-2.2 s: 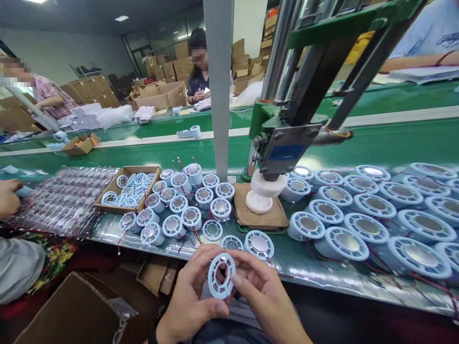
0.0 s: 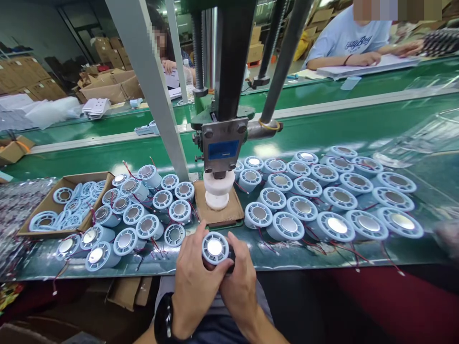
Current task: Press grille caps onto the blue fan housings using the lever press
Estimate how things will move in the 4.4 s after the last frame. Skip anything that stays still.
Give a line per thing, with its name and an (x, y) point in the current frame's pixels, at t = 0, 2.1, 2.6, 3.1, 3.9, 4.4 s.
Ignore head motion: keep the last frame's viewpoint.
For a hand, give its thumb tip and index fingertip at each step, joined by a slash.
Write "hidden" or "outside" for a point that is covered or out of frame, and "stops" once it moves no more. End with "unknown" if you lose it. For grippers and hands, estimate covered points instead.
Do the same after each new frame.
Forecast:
blue fan housing: (215, 252) (216, 194) (216, 193) (214, 217) (208, 275) (215, 281)
blue grille cap: (215, 247) hidden hidden (216, 209) (214, 255) (217, 259)
metal disc with wires: (214, 247) hidden hidden (216, 208) hidden hidden
press lever with red knob: (284, 59) hidden hidden (278, 41) (284, 56) (284, 56)
left hand: (219, 256)/(204, 223) (226, 203)/(195, 174) (224, 203)/(209, 177) (223, 225)/(215, 202) (214, 283)/(201, 242) (223, 303)/(202, 249)

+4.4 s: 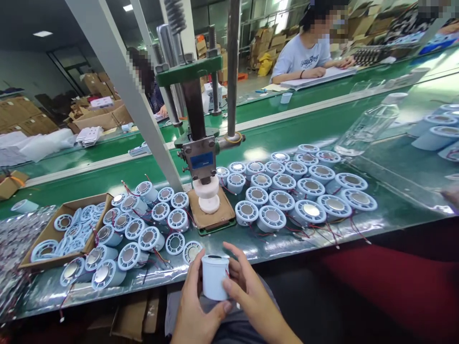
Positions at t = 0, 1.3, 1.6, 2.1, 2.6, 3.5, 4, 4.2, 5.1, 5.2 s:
blue fan housing: (215, 277) (229, 297) (251, 278) (246, 290) (240, 292) (230, 291) (230, 301) (227, 312) (236, 301) (235, 302)
blue grille cap: (216, 258) (196, 256) (217, 250) stops
metal disc with wires: hidden (228, 285) (252, 274) (246, 290) (240, 292) (223, 278) (222, 286) (219, 288) (189, 292) (190, 292)
left hand: (224, 295)/(202, 252) (192, 260)/(198, 243) (217, 262)/(222, 241) (214, 272)/(221, 253) (246, 318)/(232, 264) (222, 297)/(227, 272) (226, 303)/(236, 305) (215, 285)/(222, 295) (188, 275)/(189, 267) (189, 276)/(189, 267)
right hand: (224, 276)/(221, 245) (235, 318)/(225, 259) (248, 297)/(252, 249) (242, 301)/(248, 255) (234, 307)/(242, 257) (252, 278)/(224, 258) (245, 288)/(221, 276) (239, 321)/(215, 279) (236, 322)/(224, 263) (235, 321)/(223, 263)

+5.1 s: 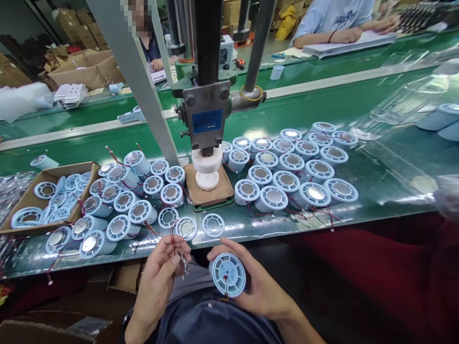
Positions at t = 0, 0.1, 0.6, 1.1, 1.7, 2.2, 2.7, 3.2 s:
blue fan housing: (228, 275) (227, 276) (229, 276) (226, 274) (223, 266) (221, 270) (219, 280) (216, 278)
metal disc with wires: (180, 266) (181, 266) (183, 267) (185, 268) (188, 270) (190, 276) stops
left hand: (180, 250)/(182, 242) (181, 251)/(182, 242) (183, 252)/(184, 243) (185, 254)/(186, 245) (189, 255)/(191, 247) (195, 263)/(196, 254) (206, 283)/(199, 258) (203, 280)/(199, 257)
right hand: (225, 292)/(219, 240) (224, 292)/(218, 241) (226, 295)/(218, 241) (223, 298)/(217, 240) (233, 280)/(213, 233) (221, 298)/(213, 238) (216, 330)/(214, 246) (211, 329)/(213, 245)

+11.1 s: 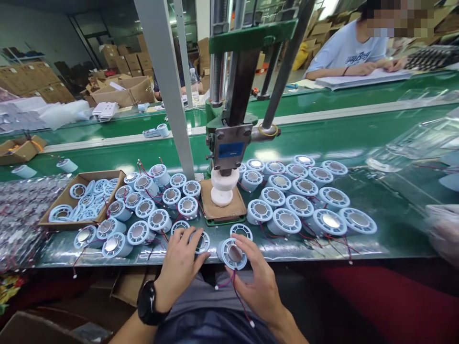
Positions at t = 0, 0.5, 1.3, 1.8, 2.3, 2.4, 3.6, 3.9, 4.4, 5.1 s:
blue grille cap: (241, 232) (241, 232) (241, 232) (241, 232) (241, 232) (241, 232) (241, 232) (228, 237) (212, 243) (211, 245)
press lever with red knob: (287, 62) (287, 62) (287, 62) (287, 62) (287, 62) (289, 36) outside (290, 24) stops
blue fan housing: (232, 253) (230, 249) (215, 248) (214, 248) (204, 197) (209, 194) (219, 194) (222, 192) (264, 221) (336, 228)
blue grille cap: (200, 242) (207, 247) (215, 244) (214, 244) (205, 193) (209, 191) hidden (221, 188) (266, 217) (342, 226)
left hand: (202, 251)/(206, 229) (208, 254)/(207, 228) (215, 253)/(214, 219) (216, 253)/(210, 225) (214, 204)/(206, 186) (217, 202)/(209, 183) (218, 218)/(211, 194) (238, 256)/(252, 241) (211, 250)/(214, 241) (214, 257)/(215, 239)
right hand: (234, 261)/(234, 240) (232, 257)/(232, 233) (224, 256)/(224, 226) (225, 254)/(215, 228) unknown

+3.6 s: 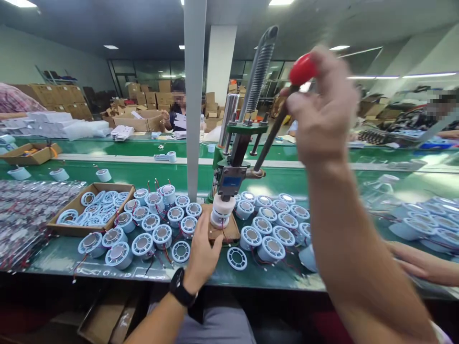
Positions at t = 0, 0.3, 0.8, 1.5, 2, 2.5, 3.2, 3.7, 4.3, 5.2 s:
blue grille cap: (237, 258) (226, 260) (209, 264) (209, 266) (176, 271) (168, 276) (185, 293) (173, 290) (178, 285) (177, 285)
blue fan housing: (220, 217) (222, 216) (257, 243) (312, 257) stops
blue grille cap: hidden (222, 212) (258, 239) (315, 254) stops
blue fan housing: (162, 235) (162, 235) (162, 235) (162, 235) (162, 235) (162, 235) (162, 239) (178, 243) (164, 234) (165, 246)
blue fan housing: (189, 226) (189, 226) (189, 226) (189, 226) (191, 230) (193, 239) (193, 246) (194, 251) (192, 254) (189, 260)
left hand: (219, 237)/(214, 216) (232, 279)/(245, 265) (208, 271)/(211, 262) (210, 278)/(212, 260) (173, 278)/(167, 254) (167, 285)/(163, 260) (182, 306)/(190, 277) (168, 300)/(177, 276) (175, 295)/(181, 270) (174, 298)/(181, 270)
right hand: (297, 109)/(305, 74) (218, 219)/(237, 197) (249, 238)/(261, 219) (297, 233)/(299, 220) (189, 239)/(184, 224) (201, 245)/(187, 231) (165, 253)/(160, 225) (185, 252)/(182, 236) (164, 240)/(164, 217) (172, 247)/(169, 236)

